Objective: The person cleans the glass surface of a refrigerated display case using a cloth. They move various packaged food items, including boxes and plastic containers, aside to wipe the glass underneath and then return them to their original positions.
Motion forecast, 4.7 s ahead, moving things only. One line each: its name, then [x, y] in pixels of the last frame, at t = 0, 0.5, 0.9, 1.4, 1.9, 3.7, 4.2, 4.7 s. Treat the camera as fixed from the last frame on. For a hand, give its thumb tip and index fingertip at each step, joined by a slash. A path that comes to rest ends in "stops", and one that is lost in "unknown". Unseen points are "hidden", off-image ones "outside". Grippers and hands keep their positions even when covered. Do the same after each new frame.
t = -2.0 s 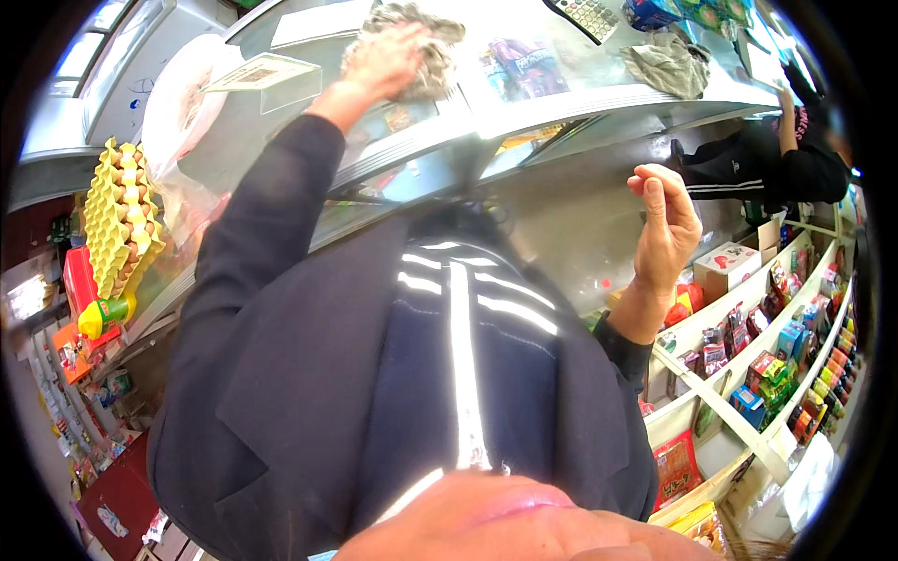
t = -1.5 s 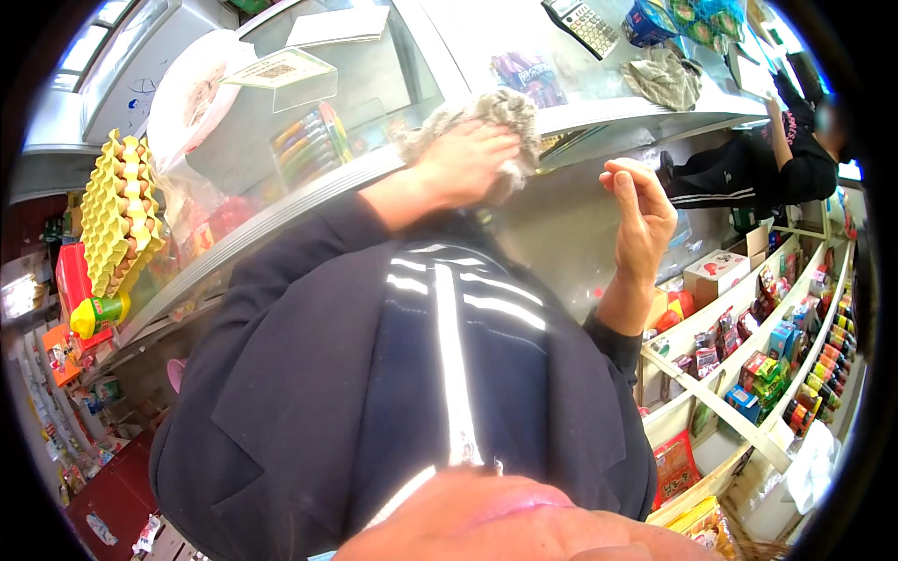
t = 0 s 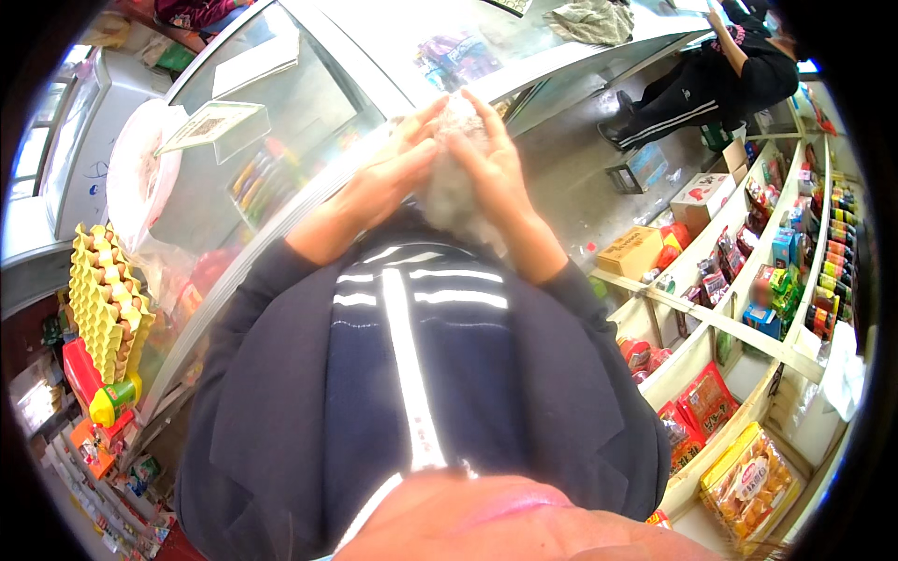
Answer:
grey cleaning cloth: [455, 168] [501, 72] [548, 57] [566, 64] [392, 71] [402, 220] [404, 284] [387, 287]
left hand: [429, 141]/[443, 108] [376, 161]/[380, 142] [379, 161]/[382, 141] [380, 158]/[382, 141] [318, 188]/[313, 171] [348, 357]/[350, 348] [403, 408]/[392, 399] [364, 420]/[361, 406]
right hand: [452, 139]/[462, 97] [459, 109]/[452, 96] [510, 79]/[506, 72] [560, 63]/[552, 53] [374, 102]/[373, 55] [374, 184]/[388, 200] [379, 293]/[373, 295] [394, 303]/[390, 300]

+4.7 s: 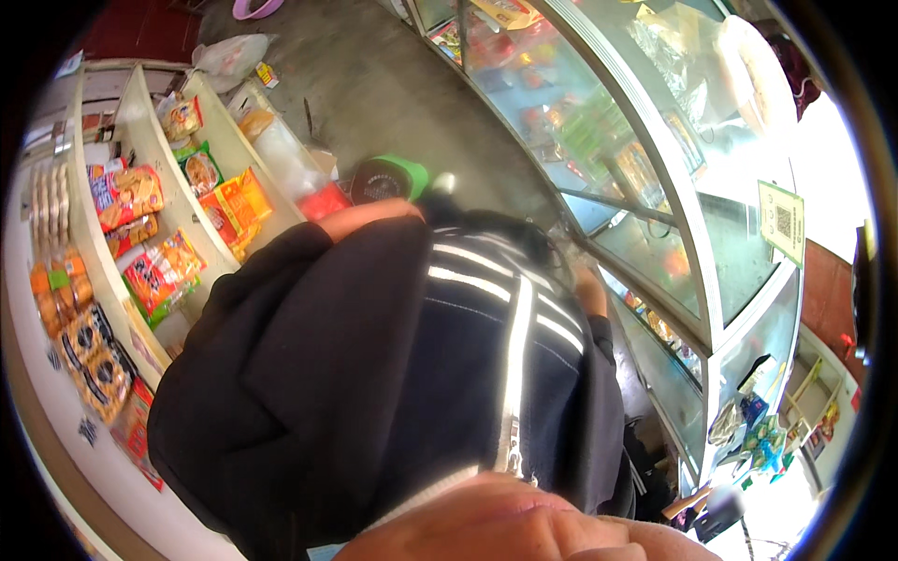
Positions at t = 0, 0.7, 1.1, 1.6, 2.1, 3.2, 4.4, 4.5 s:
grey cleaning cloth: [572, 266] [537, 227] [560, 269] [576, 283] [594, 322] [562, 277] [709, 307] [703, 292]
left hand: [415, 235]/[429, 226] [419, 181]/[422, 179] [482, 202]/[484, 198] [439, 197]/[445, 191] [509, 200]/[507, 204] [470, 199]/[469, 195] [496, 212]/[508, 204] [490, 213]/[506, 200]
right hand: [558, 274]/[553, 261] [529, 221]/[529, 212] [549, 286]/[550, 276] [567, 302]/[568, 293] [577, 336]/[580, 325] [571, 281]/[568, 277] [711, 251]/[725, 260] [703, 231]/[722, 242]

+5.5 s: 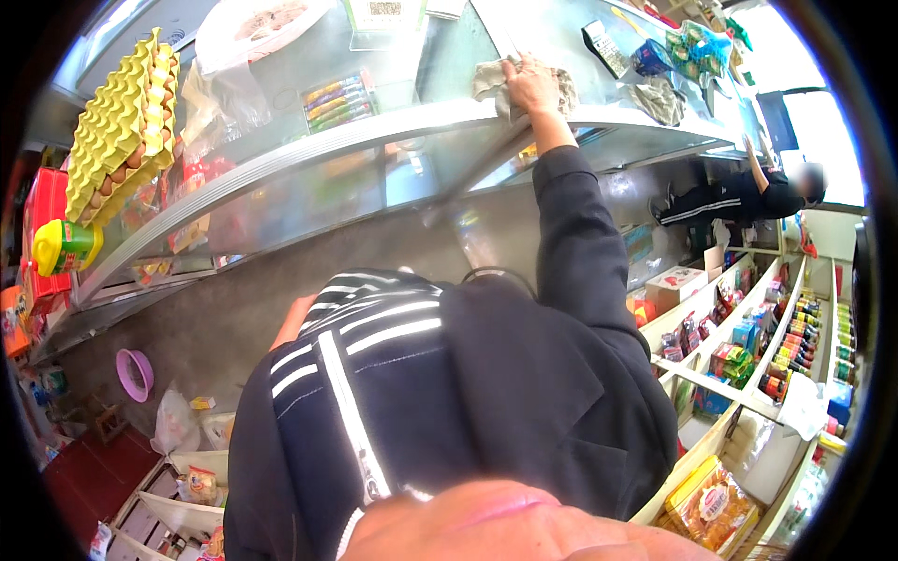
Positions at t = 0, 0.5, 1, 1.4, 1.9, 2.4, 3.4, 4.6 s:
grey cleaning cloth: [522, 87] [549, 101] [534, 234] [450, 239] [406, 252] [375, 262] [387, 238] [370, 239]
green plastic stool: hidden hidden hidden [312, 357] [312, 357] [305, 363] [353, 348] hidden
left hand: [335, 326]/[329, 297] [339, 321]/[339, 301] [346, 309]/[351, 300] [335, 299]/[338, 299] [330, 363]/[333, 364] [313, 352]/[312, 354] [357, 343]/[343, 352] [345, 297]/[341, 294]
right hand: [501, 64]/[518, 50] [538, 96]/[546, 95] [532, 199]/[535, 205] [429, 236]/[430, 229] [374, 291]/[380, 289] [363, 271]/[366, 264] [380, 247]/[380, 245] [361, 230]/[361, 222]

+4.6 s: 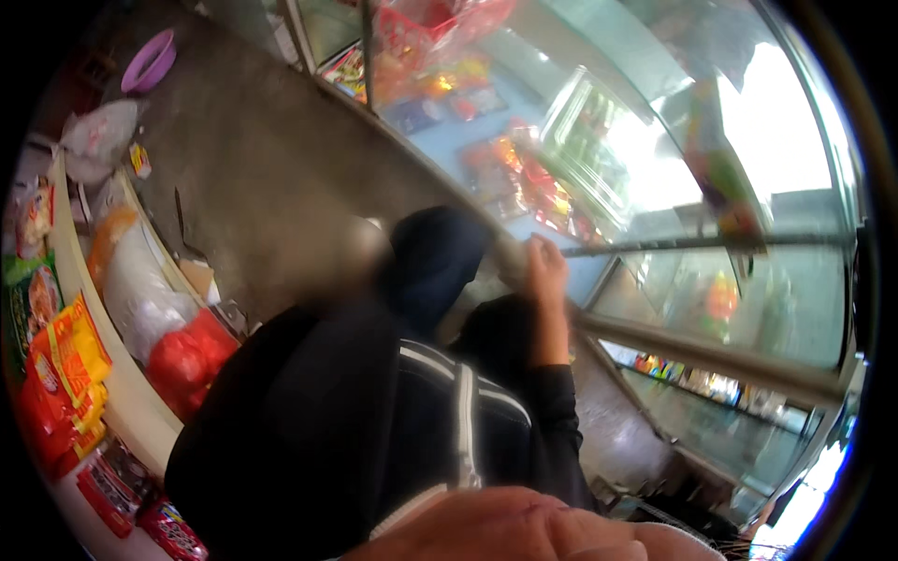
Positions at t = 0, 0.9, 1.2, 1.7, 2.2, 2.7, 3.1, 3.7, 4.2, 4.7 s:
grey cleaning cloth: [516, 264] [596, 242] [596, 245] [609, 252] [608, 269] [612, 272] [611, 272] [613, 277] [609, 283] [621, 273]
sliding glass door panel: [575, 126] [492, 47] [497, 51] [503, 69] [562, 69] [578, 76] [580, 72] [584, 76] [588, 82] [585, 74]
left hand: [373, 276]/[370, 267] [463, 243]/[471, 239] [447, 230]/[454, 227] [424, 222]/[430, 220] [451, 229]/[455, 227] [437, 75]/[437, 78] outside outside outside outside
right hand: [525, 243]/[530, 234] [630, 224]/[661, 225] [622, 221]/[665, 228] [648, 238]/[660, 234] [651, 247]/[654, 234] [653, 246]/[658, 229] [655, 253]/[662, 239] [657, 254]/[663, 242] [657, 260]/[664, 251] [674, 254]/[669, 242]

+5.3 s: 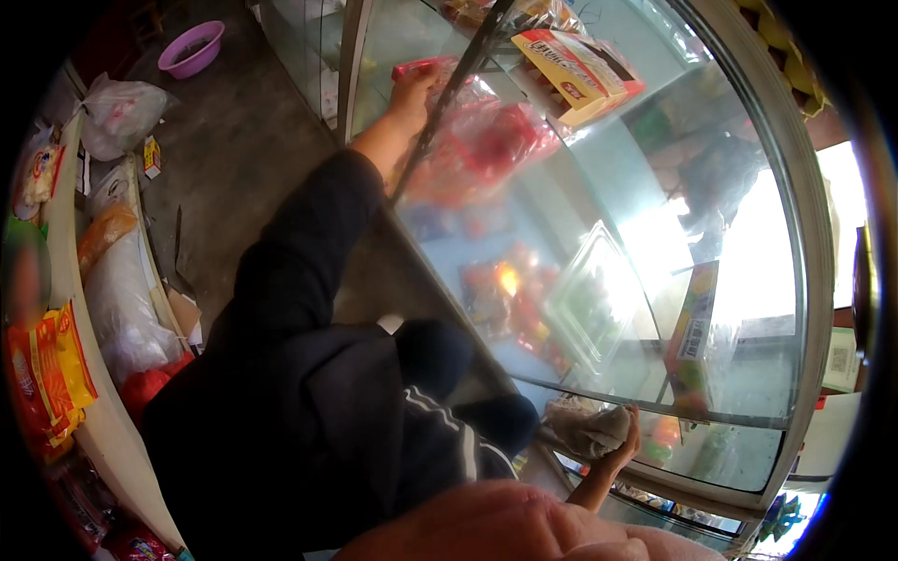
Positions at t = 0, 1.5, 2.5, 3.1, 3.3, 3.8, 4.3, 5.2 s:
grey cleaning cloth: [586, 428] [541, 390] [635, 436] [484, 444] [468, 408] [460, 410] [466, 410] [458, 408]
colorful candy box: [702, 337] [702, 337] [702, 337] [702, 337] [702, 337] [694, 338] [704, 352] [682, 342]
roll of tape: [693, 421] [693, 421] [693, 421] [693, 421] [693, 421] [693, 421] [693, 421] [722, 425]
sliding glass door panel: [603, 252] [576, 243] [580, 250] stops
left hand: [437, 67]/[441, 70] [489, 234]/[481, 197] [534, 396]/[538, 390] [527, 423]/[533, 424] [509, 392]/[517, 400] [497, 388]/[505, 398] [507, 391]/[510, 401] [501, 390]/[503, 397]
right hand: [632, 423]/[630, 408] [567, 368]/[577, 336] [674, 435]/[666, 421] [679, 450]/[677, 437] [735, 398]/[729, 388] [714, 338]/[702, 332] [721, 349]/[715, 340] [715, 421]/[722, 411]

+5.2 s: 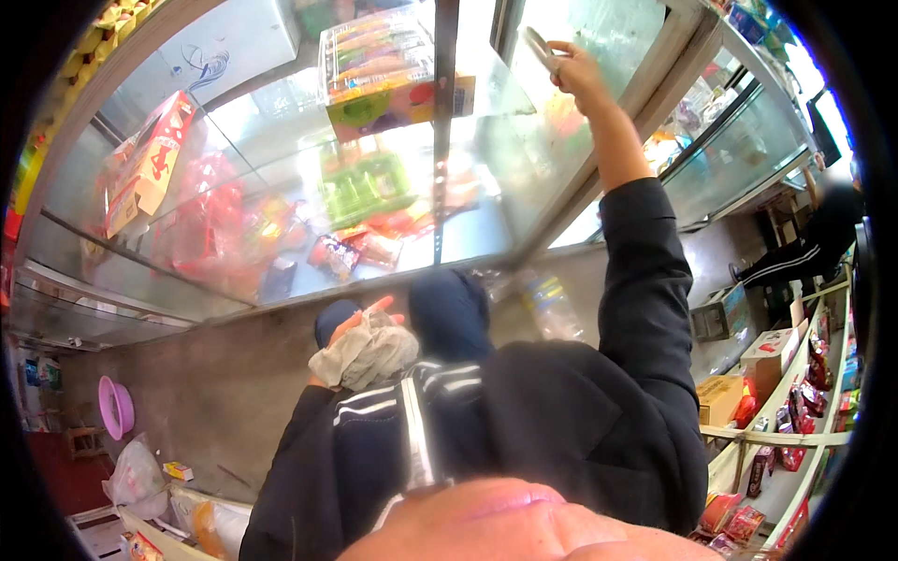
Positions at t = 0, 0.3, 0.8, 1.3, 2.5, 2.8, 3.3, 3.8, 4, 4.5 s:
grey cleaning cloth: [365, 353] [364, 358] [371, 358] [374, 354] [389, 213] [387, 200] [402, 191] [422, 164] [424, 164] [461, 269]
colorful candy box: [390, 73] [390, 73] [390, 73] [390, 73] [416, 67] [425, 54] [437, 48] [470, 45] [515, 58] [547, 112]
roll of tape: [540, 50] [565, 220] [548, 347] [530, 336] hidden hidden hidden hidden hidden hidden
left hand: [360, 310]/[391, 303] [354, 315]/[386, 310] [362, 313]/[383, 306] [366, 310]/[388, 304] [393, 148]/[356, 103] [394, 141]/[362, 91] [428, 130]/[386, 54] [438, 99]/[422, 43] [432, 105]/[422, 60] [474, 179]/[488, 165]
right hand: [548, 59]/[545, 46] [571, 204]/[562, 197] [556, 352]/[555, 354] [554, 343]/[552, 342] [481, 83]/[480, 46] [496, 54]/[490, 33] [503, 16]/[472, 40] [548, 31]/[518, 37] [577, 50]/[547, 52] [639, 156]/[610, 142]

